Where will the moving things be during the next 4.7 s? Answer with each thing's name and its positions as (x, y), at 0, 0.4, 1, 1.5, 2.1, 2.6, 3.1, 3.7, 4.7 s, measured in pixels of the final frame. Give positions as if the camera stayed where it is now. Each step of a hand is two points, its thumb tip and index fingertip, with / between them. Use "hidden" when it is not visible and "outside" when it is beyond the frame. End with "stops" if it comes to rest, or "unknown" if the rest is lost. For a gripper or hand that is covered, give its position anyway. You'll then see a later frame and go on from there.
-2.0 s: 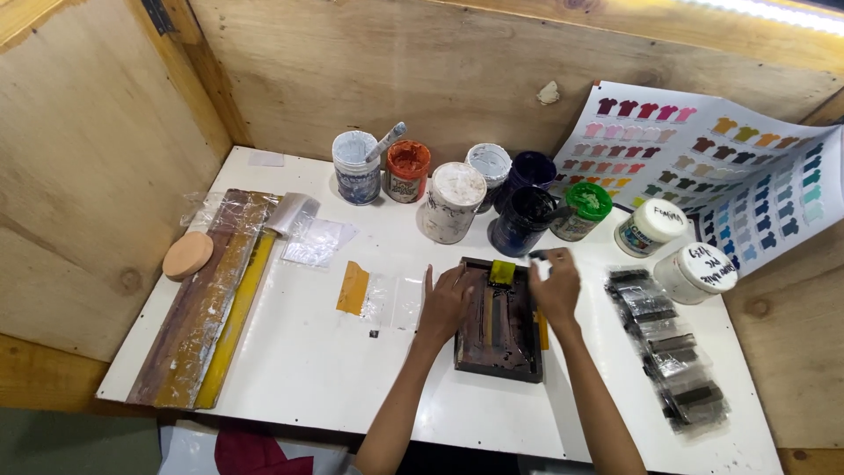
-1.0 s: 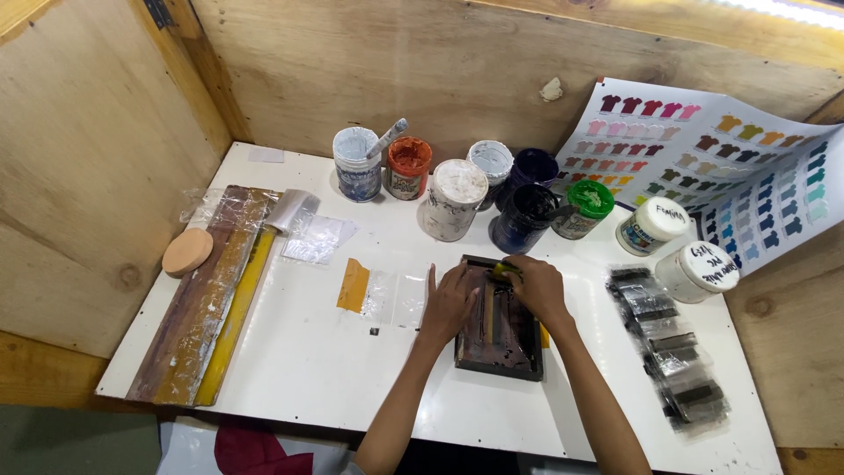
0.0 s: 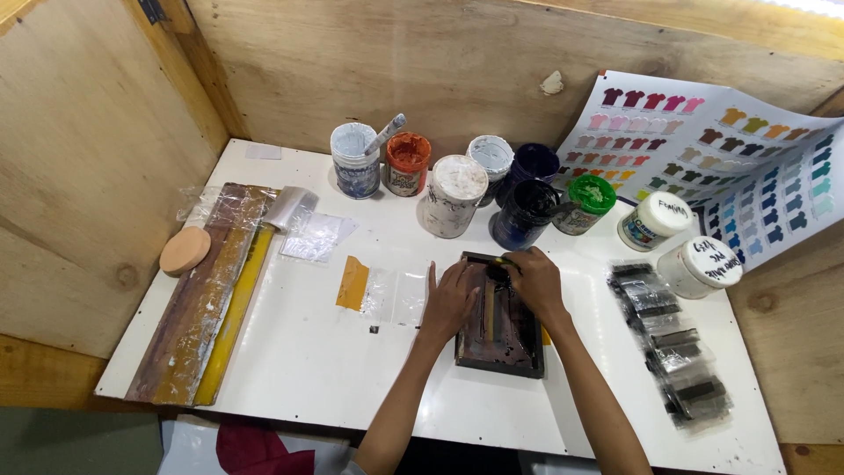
small yellow squeegee: (505, 261) (502, 268) (496, 275) (494, 287) (492, 318) (490, 335) (493, 325) (502, 319) (495, 336)
left hand: (478, 286)/(471, 268) (468, 287)/(471, 268) (466, 289)/(471, 268) (467, 290)/(471, 268) (465, 291)/(469, 268) (465, 292)/(469, 268) (466, 293)/(470, 269) (465, 292)/(469, 269) (468, 334)/(466, 293)
right hand: (507, 266)/(505, 258) (505, 273)/(503, 267) (502, 279)/(497, 278) (499, 293)/(493, 287) (498, 324)/(491, 317) (497, 341)/(489, 334) (507, 327)/(501, 324) (514, 323)/(509, 318) (507, 343)/(501, 330)

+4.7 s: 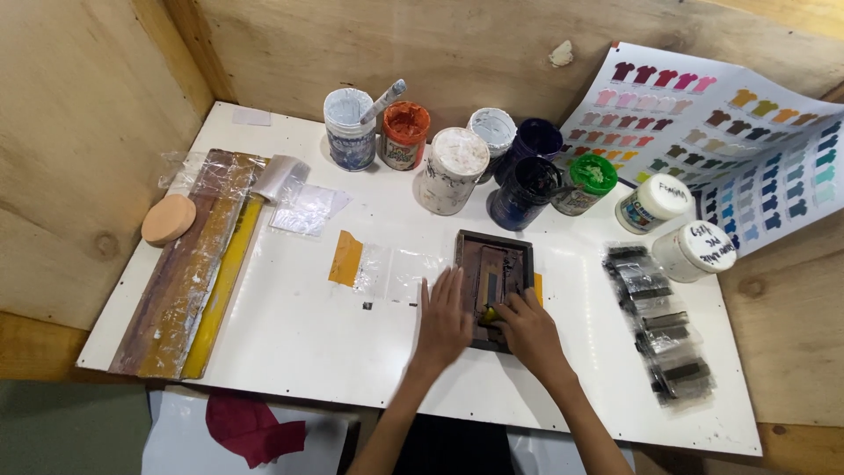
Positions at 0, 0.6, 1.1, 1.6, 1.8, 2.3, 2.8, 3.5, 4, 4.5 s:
small yellow squeegee: (491, 314) (495, 297) (498, 270) (500, 251) (500, 246) (499, 234) (503, 242) (509, 245) (526, 258) (526, 258)
left hand: (464, 311)/(463, 270) (512, 348)/(459, 289) (509, 338)/(460, 288) stops
right hand: (502, 321)/(496, 308) (506, 309)/(496, 299) (508, 288)/(498, 282) (508, 269)/(498, 262) (507, 264)/(498, 253) (500, 251)/(495, 241) (500, 252)/(496, 241) (504, 239)/(494, 231) (538, 247)/(544, 235) (523, 266)/(533, 261)

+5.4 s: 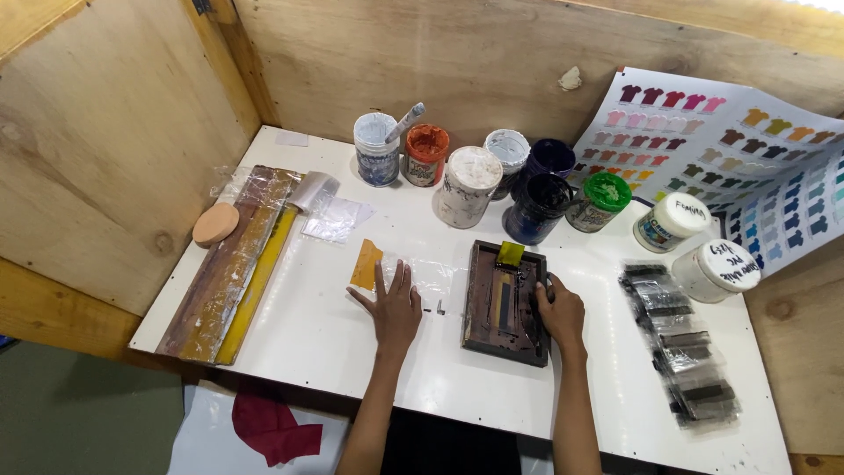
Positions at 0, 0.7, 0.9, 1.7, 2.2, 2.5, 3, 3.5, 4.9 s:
small dark screen-printing frame: (506, 302) (514, 298) (528, 299) (476, 295) stops
small yellow squeegee: (510, 255) (510, 255) (510, 255) (510, 255) (510, 255) (510, 255) (510, 255) (510, 255) (466, 234)
left hand: (414, 289)/(411, 270) (413, 289)/(410, 270) (413, 289)/(410, 269) (416, 294)/(426, 272) (414, 296)/(433, 279) (417, 297)/(434, 279) (419, 297)/(429, 276) (427, 296)/(431, 271) (500, 345)/(445, 271)
right hand: (540, 284)/(547, 278) (550, 283)/(558, 275) (564, 286)/(570, 275) (514, 272)/(520, 264) (505, 272)/(513, 265) (504, 272)/(511, 265) (503, 273)/(512, 266) (497, 261)/(503, 244) (488, 254)/(488, 245)

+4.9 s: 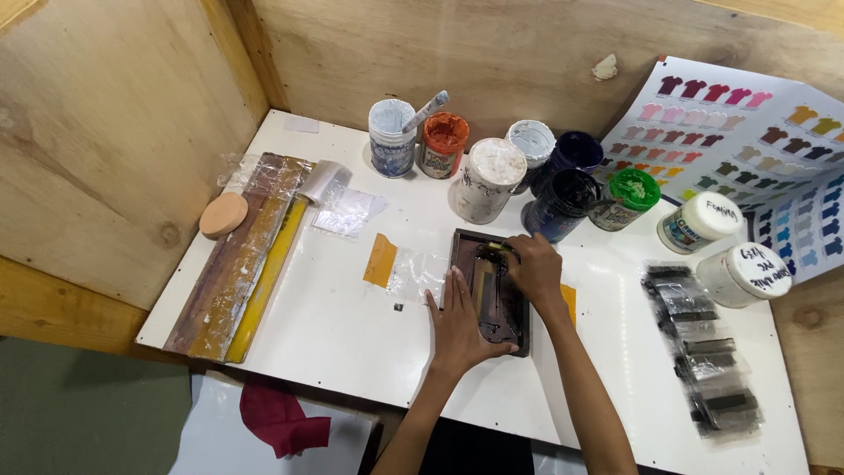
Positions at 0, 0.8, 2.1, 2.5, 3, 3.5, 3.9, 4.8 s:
small yellow squeegee: (498, 247) (485, 260) (494, 307) (494, 320) (492, 316) (491, 285) (494, 256) (487, 237)
right hand: (504, 253)/(505, 244) (496, 270)/(490, 266) (508, 306)/(505, 298) (502, 320)/(497, 310) (499, 320)/(493, 311) (496, 291)/(495, 285) (499, 260)/(500, 262) (494, 249)/(495, 248)

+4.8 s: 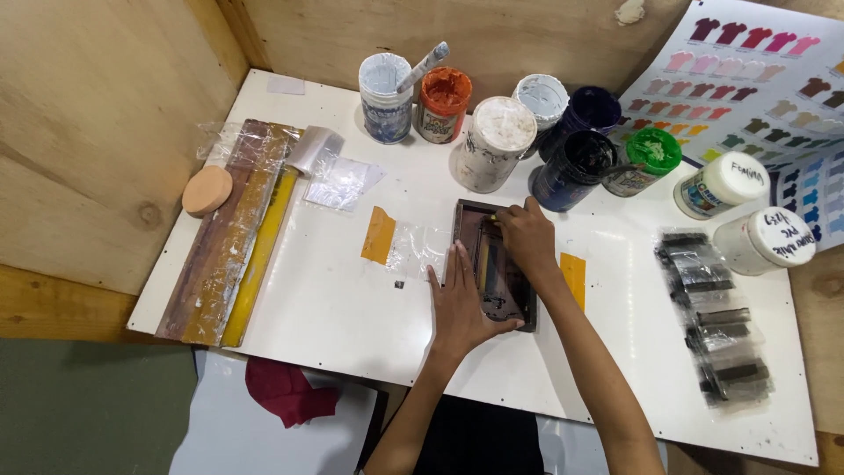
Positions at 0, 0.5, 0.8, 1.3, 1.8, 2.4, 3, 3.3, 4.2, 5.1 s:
small dark screen-printing frame: (493, 265) (493, 265) (493, 265) (493, 265) (493, 265) (493, 265) (492, 262) (449, 255) stops
small yellow squeegee: (494, 222) (481, 268) (490, 305) (552, 336) (553, 309) (561, 304) stops
left hand: (522, 326)/(463, 246) (515, 325)/(462, 246) (492, 317)/(462, 249) (522, 326)/(468, 254) (519, 334)/(467, 257) (498, 330)/(465, 306) (488, 320)/(462, 310) (449, 326)/(419, 316) (437, 315)/(410, 306) (424, 296)/(401, 281)
right hand: (498, 220)/(500, 219) (500, 271)/(491, 269) (497, 298)/(489, 300) (522, 264)/(531, 259) (517, 264)/(528, 253) (564, 268)/(569, 264) (556, 272)/(563, 269) (556, 271)/(564, 268) (567, 270)/(572, 267) (559, 268)/(567, 268)

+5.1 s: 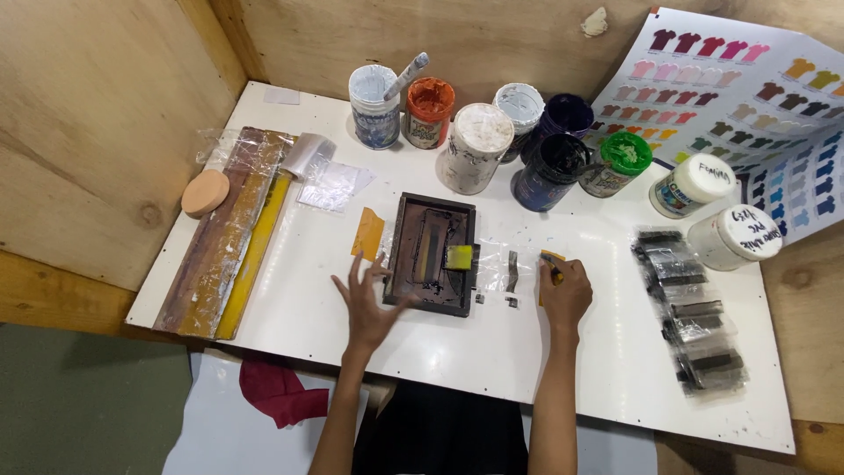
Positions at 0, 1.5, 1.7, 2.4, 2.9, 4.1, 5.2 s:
small yellow squeegee: (459, 257) (454, 255) (443, 251) (442, 206) (436, 222) (413, 211) (413, 237)
left hand: (412, 288)/(391, 274) (443, 308)/(394, 255) (445, 308)/(396, 255) (443, 304)/(394, 252) (444, 304)/(388, 250) (441, 303)/(378, 248) (442, 303)/(377, 249)
right hand: (544, 264)/(552, 264) (460, 257)/(473, 247) (443, 257)/(456, 242) (456, 208)/(456, 207) (455, 229)/(449, 229) (435, 212)/(429, 213) (446, 234)/(427, 235)

